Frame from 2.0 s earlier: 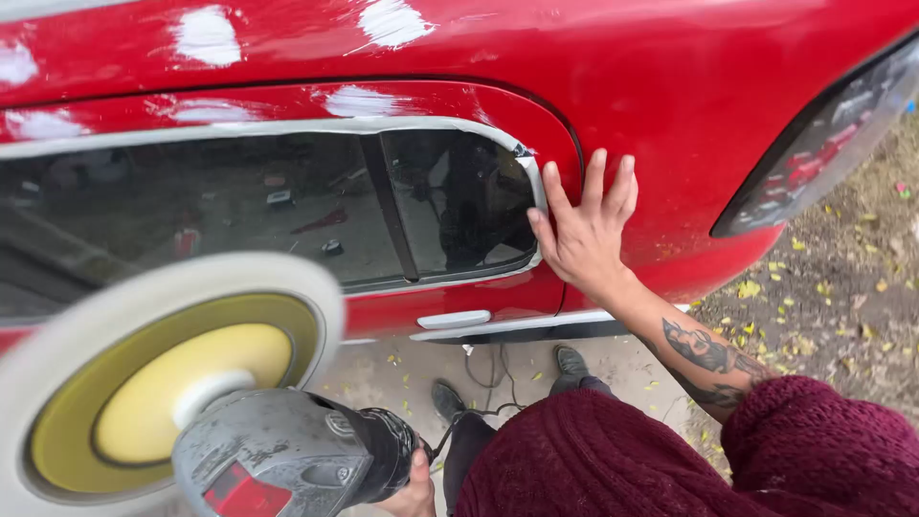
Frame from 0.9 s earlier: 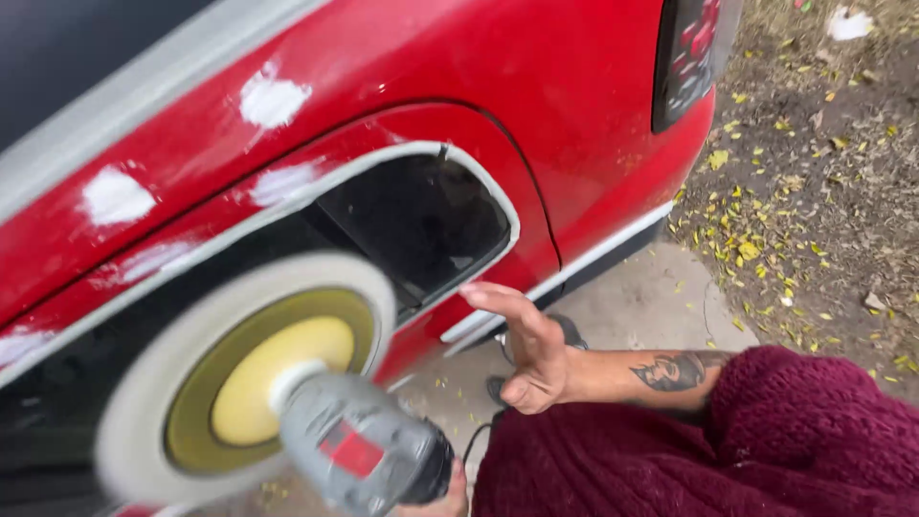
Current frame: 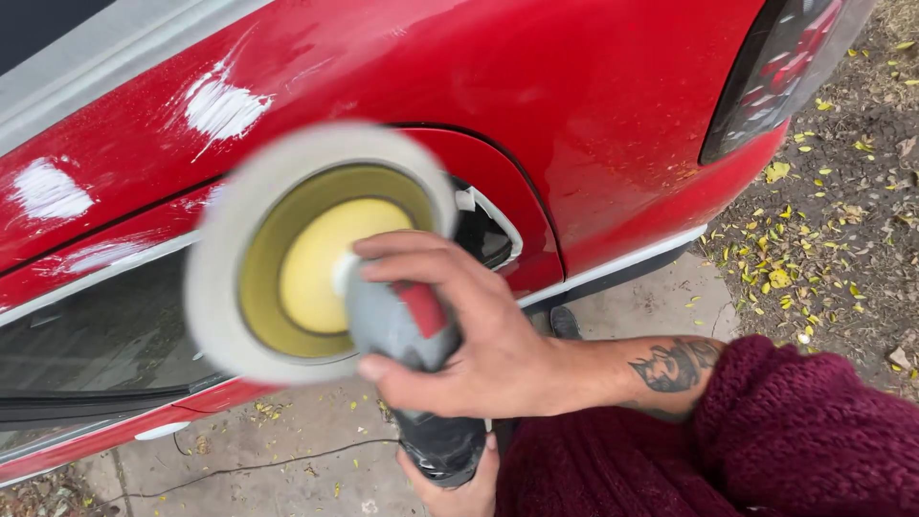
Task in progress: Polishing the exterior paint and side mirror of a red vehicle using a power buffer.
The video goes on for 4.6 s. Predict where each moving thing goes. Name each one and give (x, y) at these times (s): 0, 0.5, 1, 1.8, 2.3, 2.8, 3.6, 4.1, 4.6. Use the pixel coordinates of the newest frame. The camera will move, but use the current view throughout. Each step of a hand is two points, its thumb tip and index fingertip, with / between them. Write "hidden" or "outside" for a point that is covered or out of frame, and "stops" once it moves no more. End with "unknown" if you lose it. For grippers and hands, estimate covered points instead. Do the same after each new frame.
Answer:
gray power buffer with yellow and white pad: (388, 309) (442, 290) (347, 287) (493, 274) (298, 313) (492, 281) (359, 286) (490, 209) (284, 260)
left hand: (492, 435)/(412, 421) (491, 445)/(420, 411) (472, 442)/(408, 400) (485, 460)/(431, 388) (440, 481)/(397, 437) (506, 462)/(456, 394) (468, 443)/(415, 398) (544, 397)/(490, 340) (447, 414)/(401, 379)
right hand: (378, 374)/(380, 277) (420, 324)/(430, 254) (291, 321)/(302, 264) (483, 249)/(505, 210) (227, 355)/(219, 298) (478, 273)/(495, 237) (303, 293)/(290, 241) (477, 180)/(471, 132) (200, 270)/(173, 233)

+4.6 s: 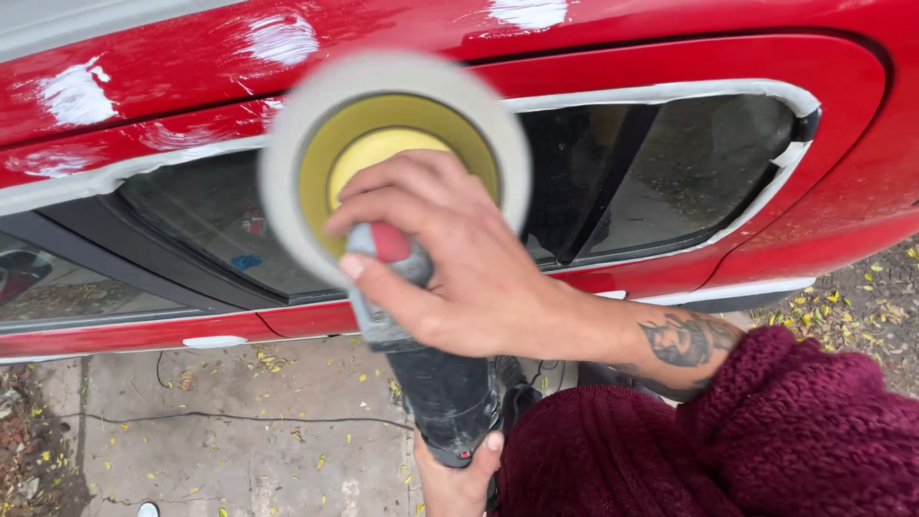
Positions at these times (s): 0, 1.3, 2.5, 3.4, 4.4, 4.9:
gray power buffer with yellow and white pad: (395, 258) (482, 277) (629, 250) (299, 263) (590, 278) (300, 304)
left hand: (499, 441)/(454, 393) (528, 439)/(487, 387) (590, 431)/(547, 363) (437, 440)/(423, 406) (558, 477)/(521, 397) (427, 476)/(408, 438)
right hand: (358, 266)/(342, 225) (464, 274)/(456, 240) (664, 244)/(657, 209) (255, 287)/(223, 229) (609, 271)/(608, 222) (250, 339)/(216, 278)

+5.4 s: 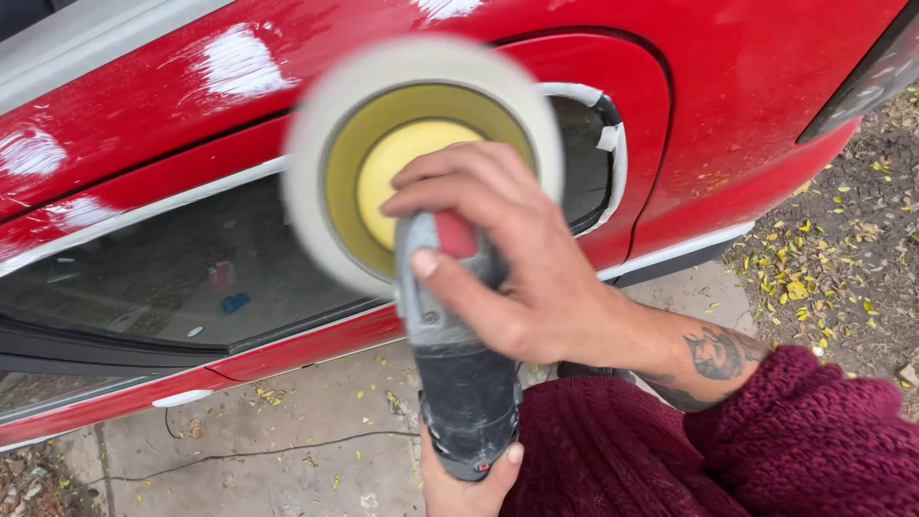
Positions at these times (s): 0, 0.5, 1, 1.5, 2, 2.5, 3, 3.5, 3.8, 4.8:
gray power buffer with yellow and white pad: (438, 251) (590, 199) (502, 248) (361, 332) (528, 252) (526, 246) (390, 315) (522, 255) (518, 245) (522, 208)
left hand: (508, 444)/(452, 385) (599, 407)/(529, 344) (569, 433)/(509, 375) (515, 468)/(453, 421) (581, 437)/(528, 375) (583, 434)/(525, 363) (552, 446)/(492, 393) (572, 438)/(508, 369) (574, 440)/(510, 368) (552, 414)/(491, 343)
right hand: (431, 262)/(408, 218) (621, 160)/(600, 114) (540, 260)/(479, 224) (339, 376)/(341, 331) (556, 247)/(556, 221) (560, 227)/(556, 209) (373, 346)/(372, 309) (544, 228)/(549, 207) (536, 229)/(536, 202) (553, 170)/(563, 153)

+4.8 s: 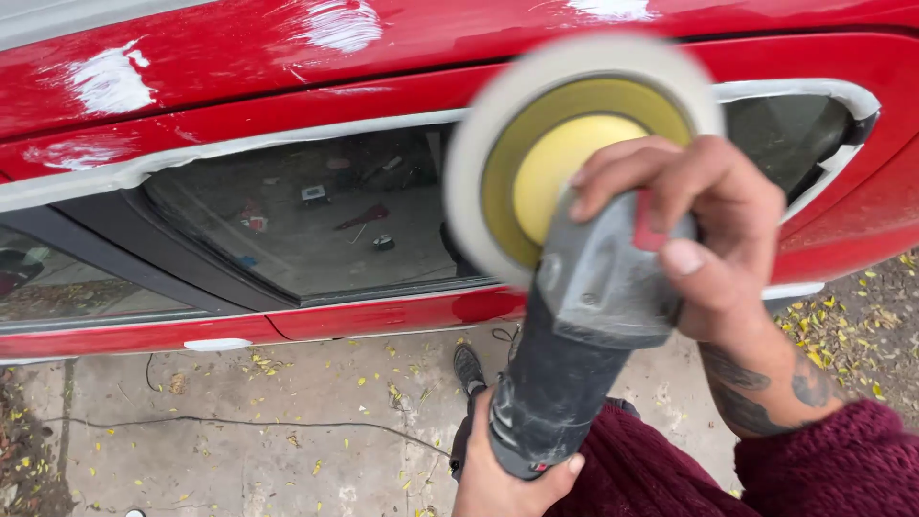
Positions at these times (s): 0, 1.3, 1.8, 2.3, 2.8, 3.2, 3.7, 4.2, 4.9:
gray power buffer with yellow and white pad: (589, 258) (507, 273) (708, 228) (560, 240) (349, 292) (197, 325) (419, 277) (492, 257) (212, 334)
left hand: (564, 460)/(513, 375) (549, 464)/(493, 391) (659, 430)/(589, 348) (559, 435)/(498, 359) (418, 477)/(385, 414) (395, 492)/(359, 421) (480, 475)/(431, 402) (525, 475)/(475, 389) (406, 504)/(370, 427)
right hand: (665, 248)/(667, 228) (558, 288)/(559, 254) (874, 201)/(853, 184) (624, 212)/(631, 201) (282, 272)/(316, 257) (62, 344)/(117, 303) (382, 261)/(411, 253) (505, 216)/(529, 213) (15, 368)/(88, 309)

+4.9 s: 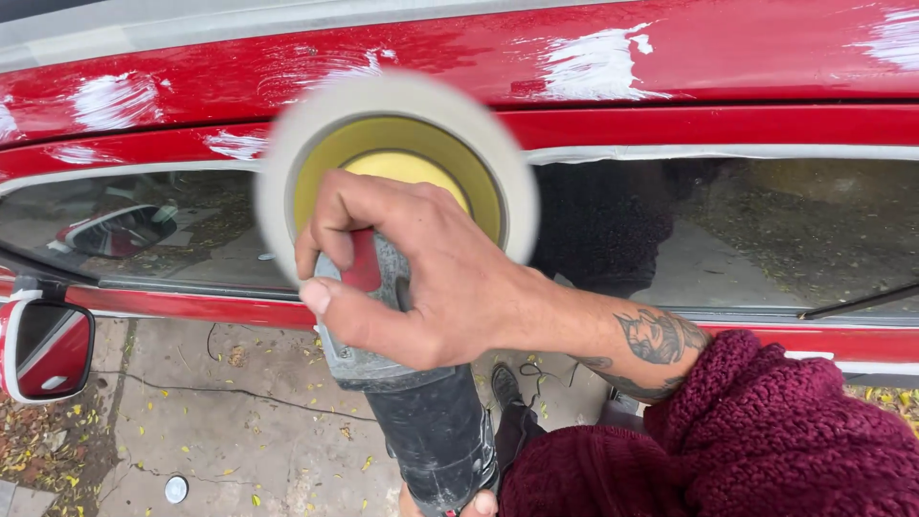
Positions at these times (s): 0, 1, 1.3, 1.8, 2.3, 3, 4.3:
gray power buffer with yellow and white pad: (388, 294) (624, 252) (457, 274) (433, 281) (664, 253) (543, 162) (717, 120)
left hand: (523, 482)/(483, 403) (607, 470)/(564, 384) (518, 470)/(479, 398) (504, 471)/(490, 434) (623, 460)/(581, 374) (544, 430)/(481, 303) (697, 434)/(573, 253)
right hand: (312, 300)/(360, 257) (696, 213)/(710, 212) (439, 264)/(474, 243) (392, 297)/(443, 265) (775, 225)/(774, 217) outside outside

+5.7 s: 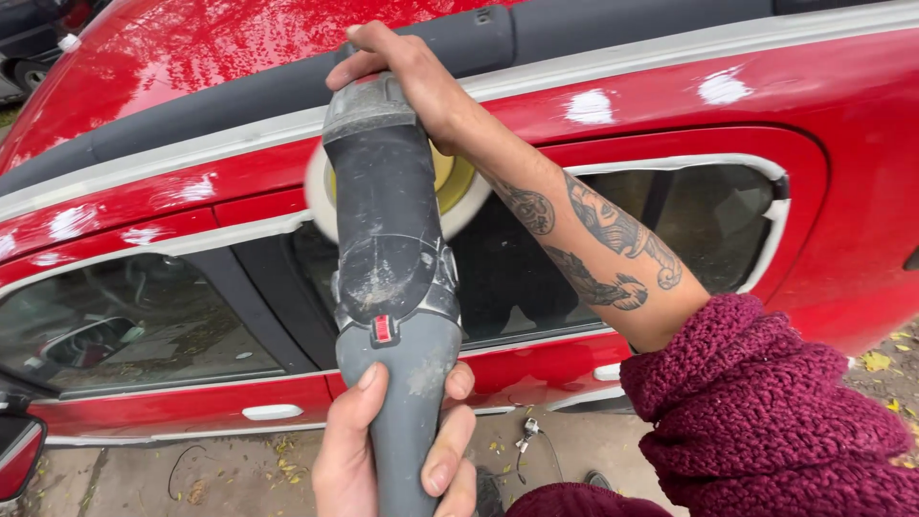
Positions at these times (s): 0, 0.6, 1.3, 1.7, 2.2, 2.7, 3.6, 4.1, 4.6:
gray power buffer with yellow and white pad: (388, 215) (631, 107) (784, 45) (577, 139) (413, 222) (563, 180) outside (880, 205) (614, 224)
left hand: (364, 364)/(444, 358) (635, 211)/(699, 264) (826, 152)/(820, 158) (618, 276)/(696, 307) (424, 376)/(503, 367) (571, 360)/(652, 381) outside outside/(890, 359) (679, 432)/(724, 431)
right hand: (361, 27)/(334, 82) outside outside outside/(506, 7) (355, 32)/(333, 86) outside/(504, 33) outside outside (619, 31)/(546, 70)

